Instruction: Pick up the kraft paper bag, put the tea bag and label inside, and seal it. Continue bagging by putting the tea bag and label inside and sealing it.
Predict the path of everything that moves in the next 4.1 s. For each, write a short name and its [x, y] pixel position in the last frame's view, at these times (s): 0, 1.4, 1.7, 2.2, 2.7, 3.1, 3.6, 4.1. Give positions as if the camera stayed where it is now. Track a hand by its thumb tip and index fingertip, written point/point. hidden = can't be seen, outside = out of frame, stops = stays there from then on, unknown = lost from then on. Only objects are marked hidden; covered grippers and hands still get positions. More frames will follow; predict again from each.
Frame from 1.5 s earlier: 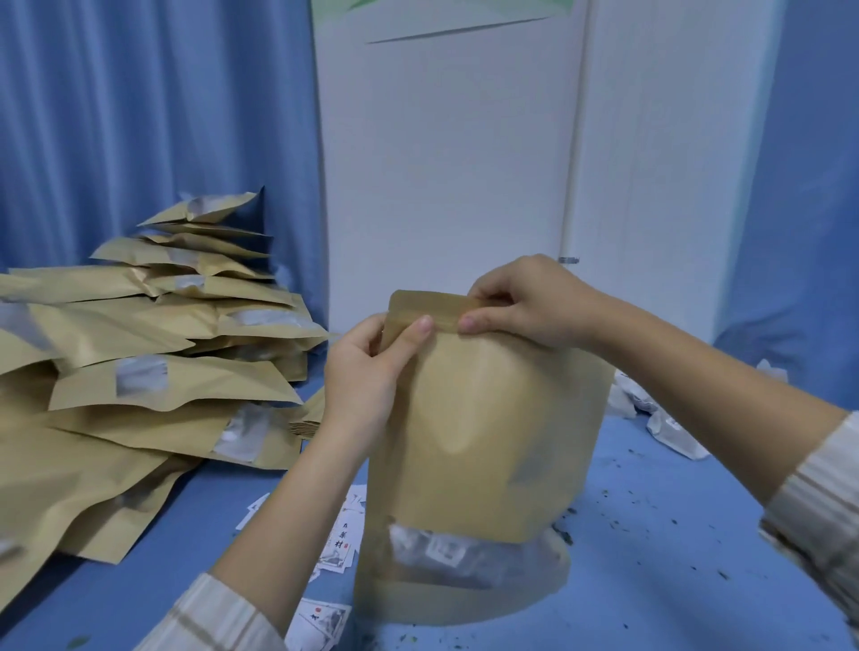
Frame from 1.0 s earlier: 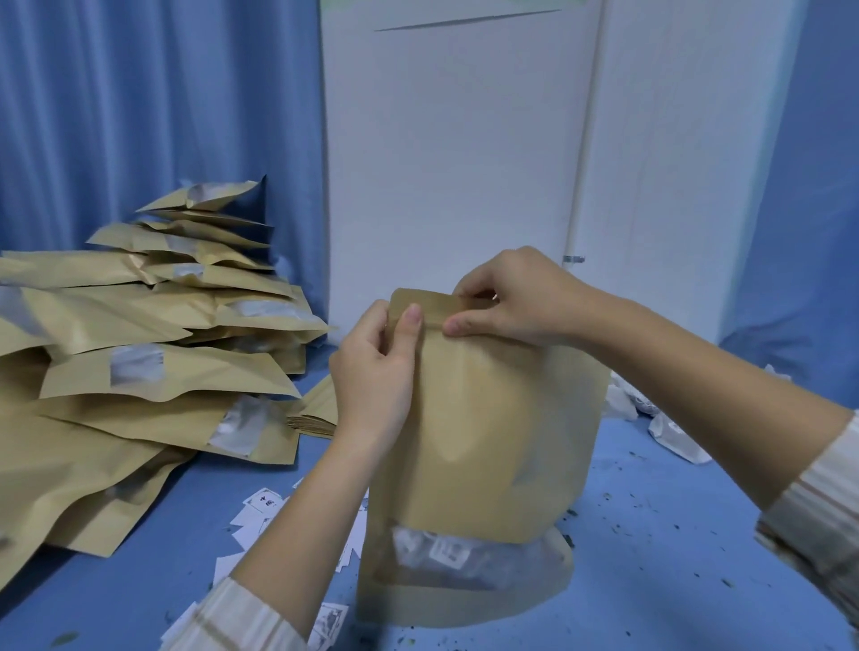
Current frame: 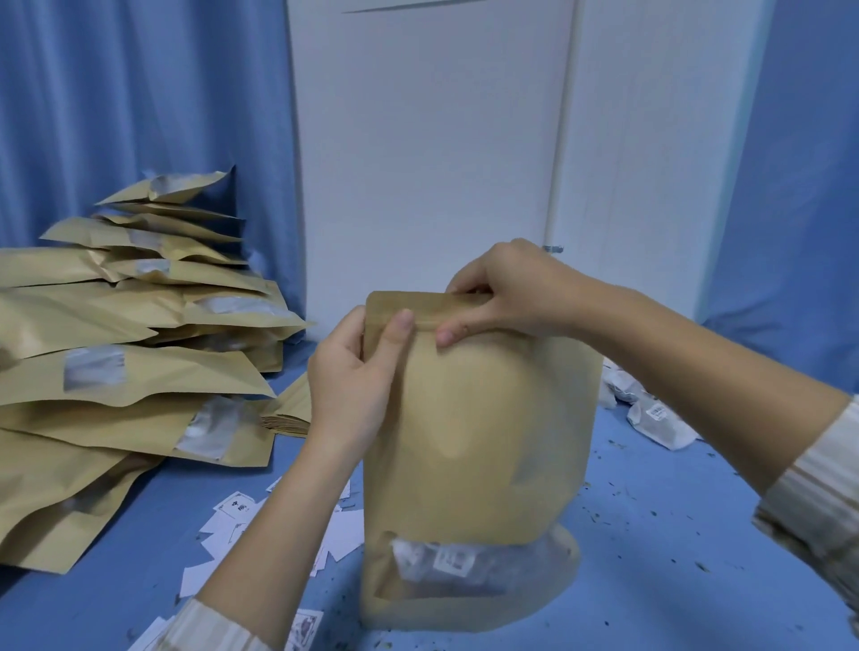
kraft paper pouch with window: [474, 459] [480, 474] [467, 488] [457, 482] [414, 429] [380, 412] [212, 356] outside
left hand: [400, 304]/[393, 343] [357, 300]/[374, 334] [376, 303]/[393, 337] [346, 311]/[355, 345] [383, 403]/[372, 392] [309, 353]/[315, 365] [14, 430]/[120, 405] [102, 375]/[125, 375]
right hand: [428, 338]/[450, 322] [354, 279]/[415, 305] [349, 291]/[392, 322] [495, 272]/[545, 325] [488, 277]/[500, 291] [462, 388]/[446, 393] [265, 350]/[266, 366] [110, 343]/[102, 364]

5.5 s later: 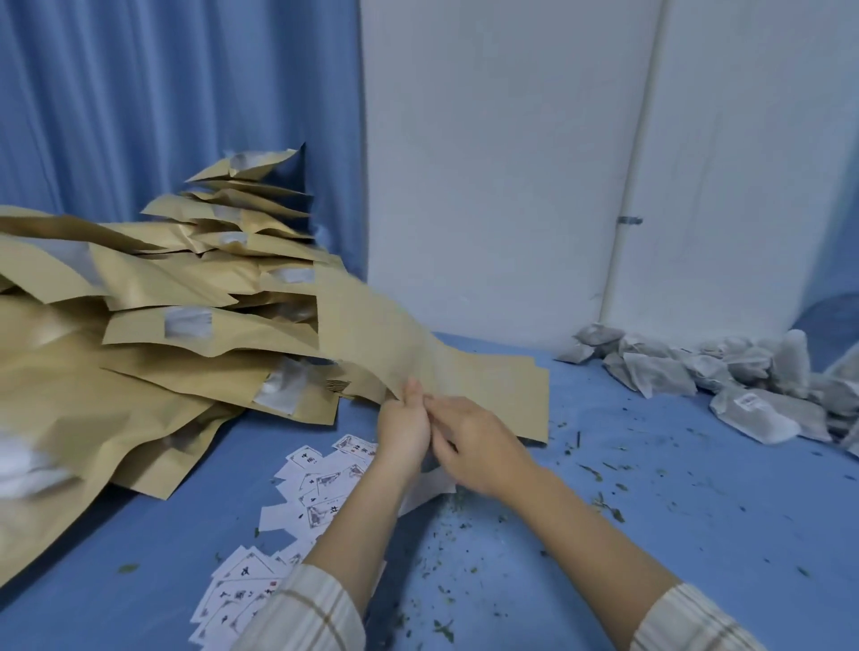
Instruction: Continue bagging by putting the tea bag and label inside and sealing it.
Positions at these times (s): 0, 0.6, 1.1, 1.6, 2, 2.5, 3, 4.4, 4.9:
kraft paper pouch with window: [383, 342] [408, 447] [408, 528] [434, 529] [437, 555] [477, 557] [480, 549] [547, 566] [621, 567]
left hand: [410, 378]/[425, 391] [370, 457]/[405, 375] [489, 448]/[478, 422] [512, 456]/[517, 455] [483, 453]/[503, 476] [472, 462]/[487, 496] [484, 462]/[486, 477] [587, 492]/[586, 507] [595, 486]/[599, 400]
right hand: [429, 418]/[411, 405] [521, 402]/[532, 418] [487, 463]/[485, 460] [494, 451]/[478, 444] [494, 447]/[483, 464] [500, 458]/[505, 476] [514, 471]/[515, 510] [574, 476]/[579, 503] unknown

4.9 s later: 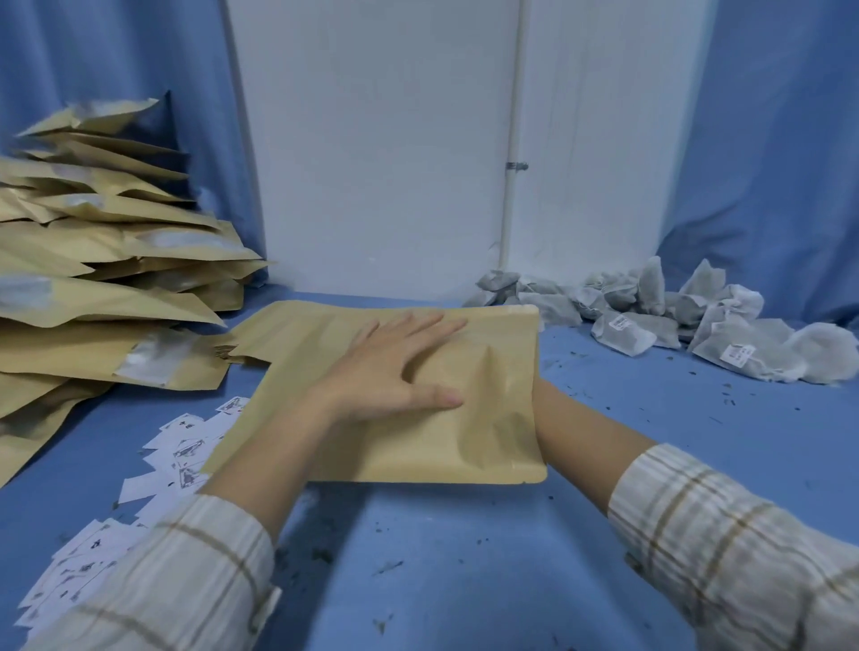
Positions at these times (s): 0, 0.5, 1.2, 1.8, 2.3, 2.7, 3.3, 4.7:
kraft paper pouch with window: [389, 399] [457, 330] [471, 340] [490, 333] [490, 336] [481, 340] [475, 335] [480, 341]
white tea bag with tag: [623, 333] [623, 333] [620, 325] [606, 312] hidden hidden hidden hidden
white tea bag: [658, 329] [658, 329] [658, 329] [658, 329] [658, 329] [658, 329] [608, 304] hidden
white tea bag with tag: [651, 286] [651, 286] [651, 286] [651, 286] [651, 286] [651, 286] [651, 286] [632, 301]
left hand: [463, 393]/[467, 316] [519, 322]/[524, 287] [537, 338]/[540, 310] [548, 326]/[558, 293] [554, 332]/[564, 301] [549, 336]/[548, 302] [540, 316]/[537, 284] [549, 321]/[543, 292]

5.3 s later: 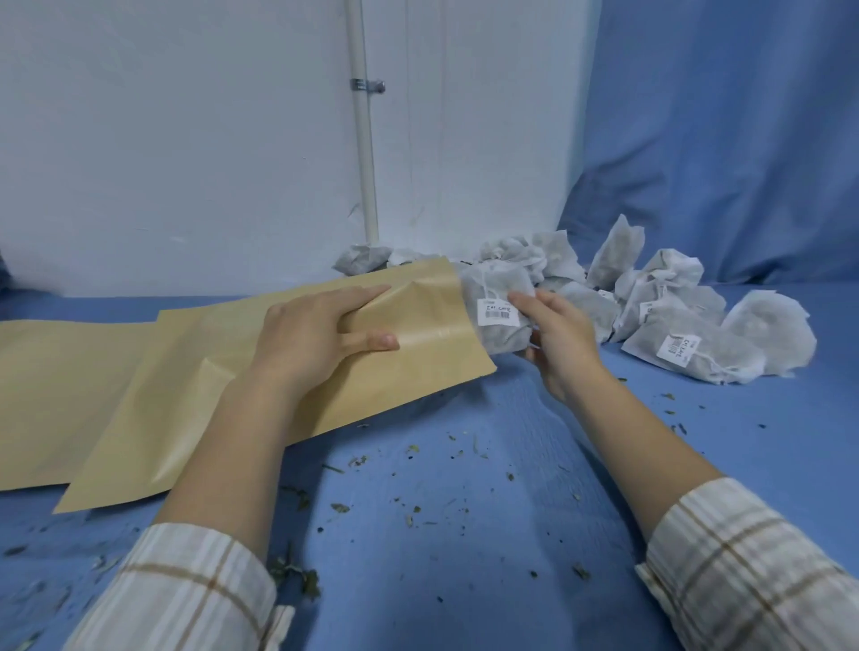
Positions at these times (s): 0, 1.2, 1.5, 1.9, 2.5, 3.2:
kraft paper pouch with window: [289, 376] [324, 377] [309, 377] [357, 373] [395, 383] [400, 386]
white tea bag: [591, 307] [571, 309] [547, 289] hidden hidden hidden
left hand: [402, 330]/[396, 279] [435, 339]/[437, 289] [424, 331]/[422, 281] [456, 346]/[466, 293] [491, 365]/[501, 310] [499, 368]/[498, 313]
right hand: [509, 295]/[509, 296] [559, 316]/[568, 320] [570, 300]/[594, 288] [488, 330]/[493, 306] [500, 340]/[491, 340] [611, 308]/[660, 288]

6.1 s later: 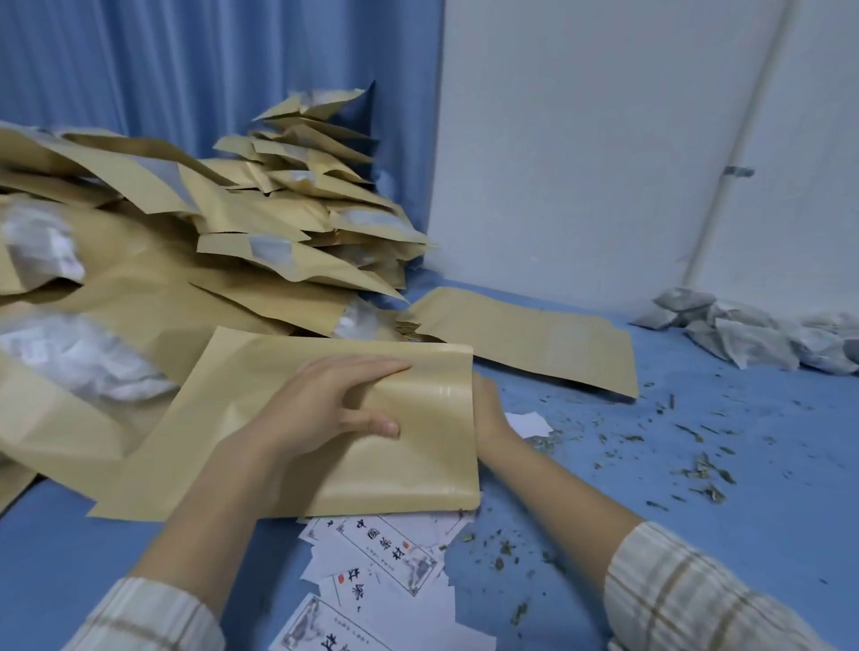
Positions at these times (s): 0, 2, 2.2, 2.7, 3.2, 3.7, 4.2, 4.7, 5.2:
kraft paper pouch with window: [315, 427] [423, 350] [506, 272] [652, 302] [631, 286] [659, 330] [684, 356] [666, 327] [671, 343]
left hand: [400, 434]/[415, 364] [542, 411]/[493, 218] [564, 324]/[555, 149] [619, 169]/[634, 161] [537, 164]/[547, 155] [572, 138]/[572, 154] [638, 160]/[627, 185] [623, 129]/[569, 181] [582, 132]/[543, 197]
right hand: [446, 383]/[442, 395] [515, 231]/[526, 239] [584, 175]/[585, 185] [659, 176]/[674, 193] [813, 47]/[757, 140] [737, 161]/[833, 142] [655, 178]/[661, 178] [616, 164]/[700, 148] [628, 171]/[720, 154]

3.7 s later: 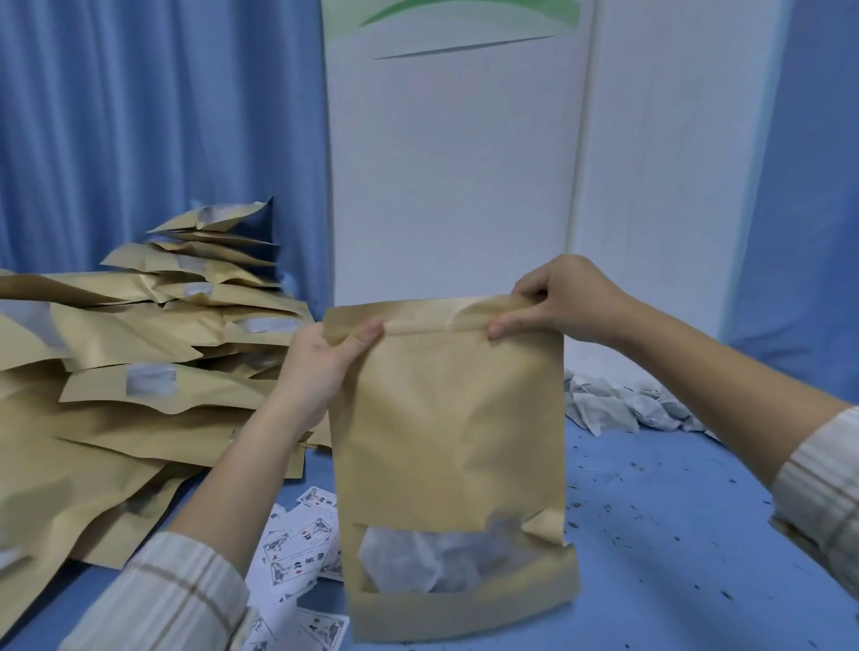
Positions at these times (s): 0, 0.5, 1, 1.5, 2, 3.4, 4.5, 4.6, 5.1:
kraft paper pouch with window: [452, 463] [473, 482] [462, 457] [465, 470] [443, 467] [475, 489] [428, 434] [405, 429] [4, 223]
left hand: [378, 315]/[380, 325] [426, 331]/[424, 347] [411, 311]/[390, 337] [384, 311]/[367, 354] [365, 315]/[359, 353] [401, 327]/[405, 329] [367, 439]/[364, 464] [313, 421]/[334, 439] [122, 306]/[157, 302]
right hand: [484, 336]/[547, 316] [438, 344]/[449, 338] [414, 331]/[464, 323] [424, 336]/[483, 322] [472, 296]/[528, 331] [503, 294]/[540, 342] [485, 420]/[474, 420] [467, 424]/[460, 427] [126, 252]/[106, 294]

